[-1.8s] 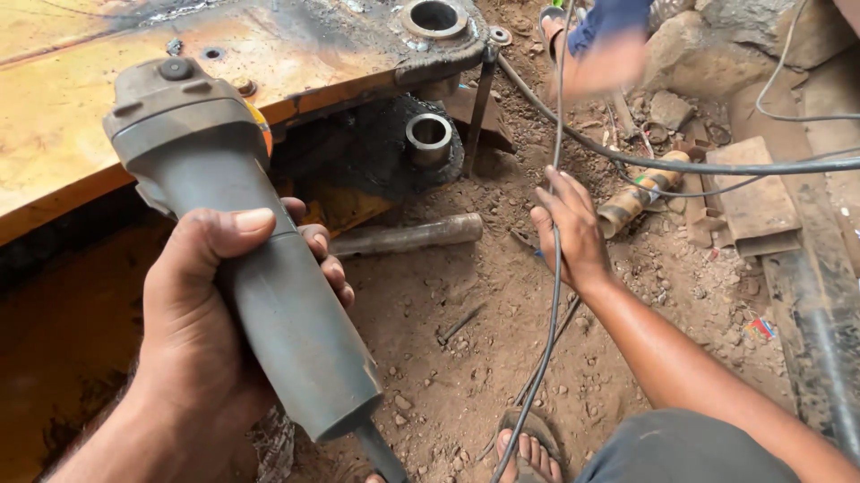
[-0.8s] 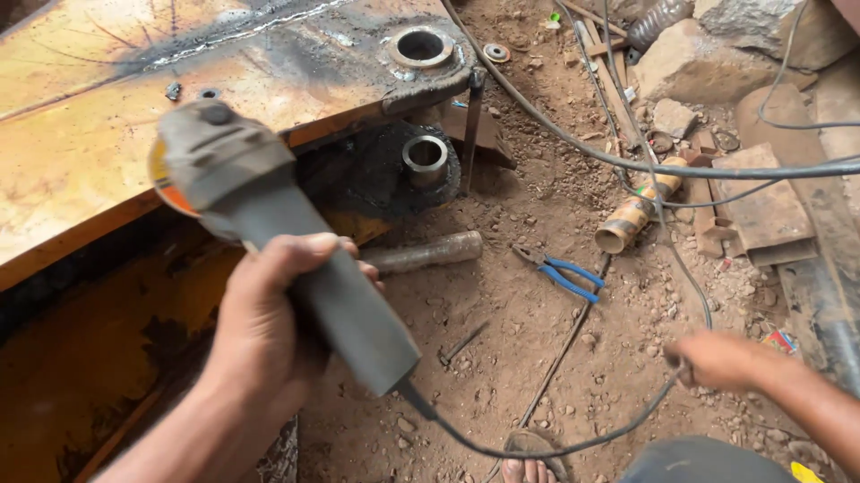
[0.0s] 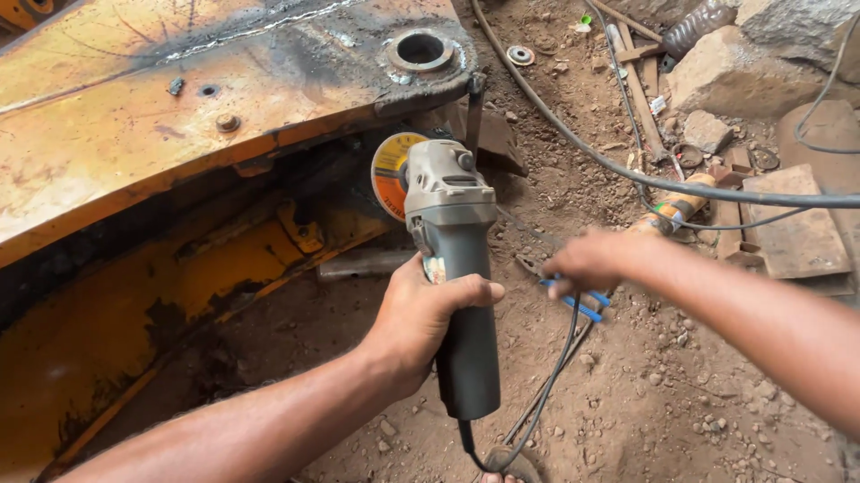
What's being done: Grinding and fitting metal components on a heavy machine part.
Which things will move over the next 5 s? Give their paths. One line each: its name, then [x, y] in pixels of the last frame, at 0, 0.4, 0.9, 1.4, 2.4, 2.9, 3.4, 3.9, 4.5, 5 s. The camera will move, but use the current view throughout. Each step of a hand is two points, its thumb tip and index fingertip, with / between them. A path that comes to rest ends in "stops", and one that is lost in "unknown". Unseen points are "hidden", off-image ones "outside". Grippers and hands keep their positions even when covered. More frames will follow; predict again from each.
grey angle grinder: [453, 255] [429, 246] [374, 217] [371, 213] [354, 208] [381, 225] [405, 237] [432, 265] [466, 262] [485, 256]
black grinder power cord: [575, 302] [638, 303] [677, 307] [678, 309] [673, 318] [601, 319] [551, 250] stops
left hand: [494, 290]/[471, 267] [469, 273]/[454, 253] [415, 224]/[405, 221] [409, 218]/[399, 220] [394, 213]/[385, 217] [417, 229]/[404, 230] [441, 253]/[426, 241] [437, 326]/[407, 322] [335, 320]/[327, 307] [316, 284]/[301, 272]
right hand: [555, 297]/[553, 282] [597, 287]/[620, 283] [620, 284]/[639, 285] [626, 272]/[653, 277] [619, 280]/[641, 289] [565, 305]/[591, 309] [421, 222]/[389, 242] [426, 274]/[417, 268] [443, 267]/[453, 262] [462, 260]/[472, 254]

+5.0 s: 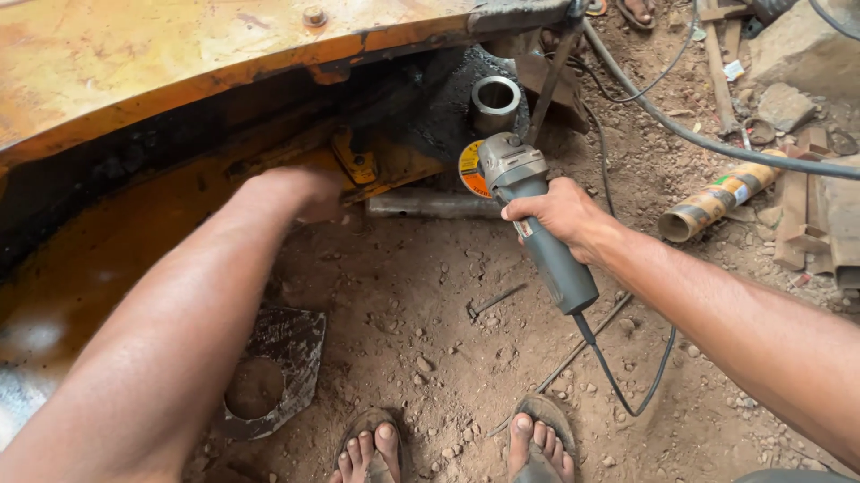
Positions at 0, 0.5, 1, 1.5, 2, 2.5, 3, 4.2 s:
left hand: [348, 224]/[332, 210] [338, 218]/[322, 205] [339, 212]/[334, 190] [342, 215]/[338, 189] [350, 217]/[342, 195] [353, 220]/[342, 200] [354, 221]/[341, 212] [561, 284]/[530, 263]
right hand: [507, 216]/[516, 213] [520, 216]/[531, 216] [516, 220]/[528, 216] [517, 218]/[526, 216] [516, 216]/[525, 212] [515, 217]/[525, 213] [515, 219]/[524, 214] [504, 193]/[502, 195]

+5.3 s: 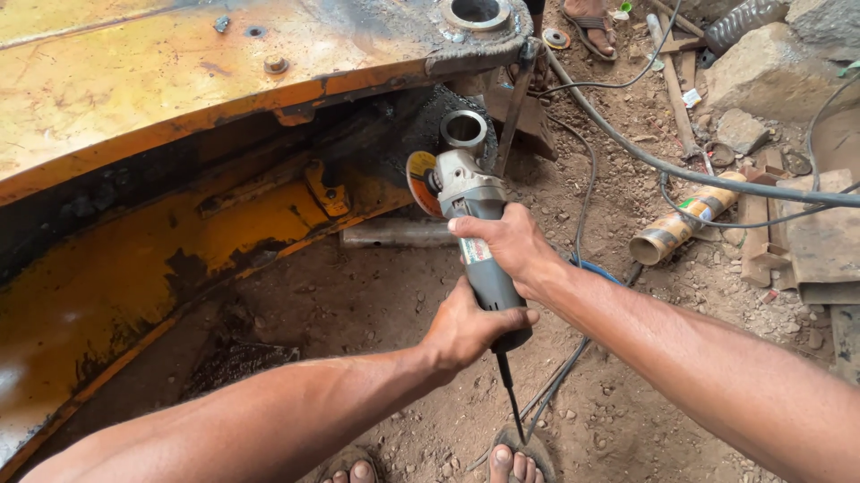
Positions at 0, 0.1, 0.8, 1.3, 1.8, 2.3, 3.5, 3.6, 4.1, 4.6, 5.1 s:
left hand: [531, 318]/[496, 293] [530, 313]/[502, 292] [529, 314]/[508, 297] [528, 314]/[512, 306] [525, 313]/[509, 301] [528, 315]/[510, 300] [527, 314]/[510, 299] [527, 314]/[510, 300] [528, 314]/[511, 303] [531, 312]/[511, 302] [529, 305]/[489, 288]
right hand: [454, 227]/[461, 230] [453, 225]/[458, 229] [451, 225]/[457, 230] [444, 227]/[452, 236] [443, 234]/[450, 239] [446, 232]/[452, 237] [442, 227]/[454, 243] [442, 227]/[455, 243] [444, 227]/[455, 242] [443, 225]/[455, 242] [439, 211]/[462, 242]

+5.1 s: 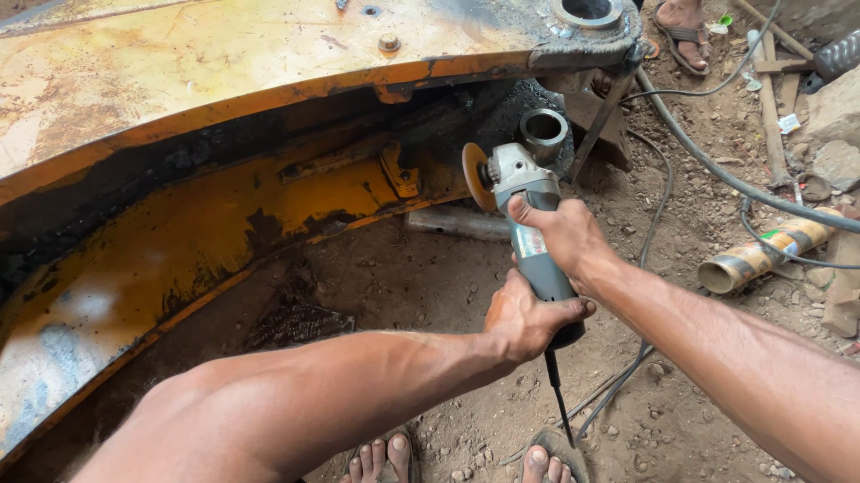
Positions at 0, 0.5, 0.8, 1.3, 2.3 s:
grey angle grinder: [531, 233] [536, 243] [538, 241] [530, 213] [553, 217]
left hand: [590, 308]/[545, 284] [591, 309]/[563, 286] [583, 282]/[558, 294] [518, 185]/[533, 215] [525, 194]/[538, 227]
right hand: [514, 197]/[526, 232] [526, 216]/[518, 227] [518, 240]/[529, 229] [518, 202]/[526, 199] [526, 217]/[552, 209]

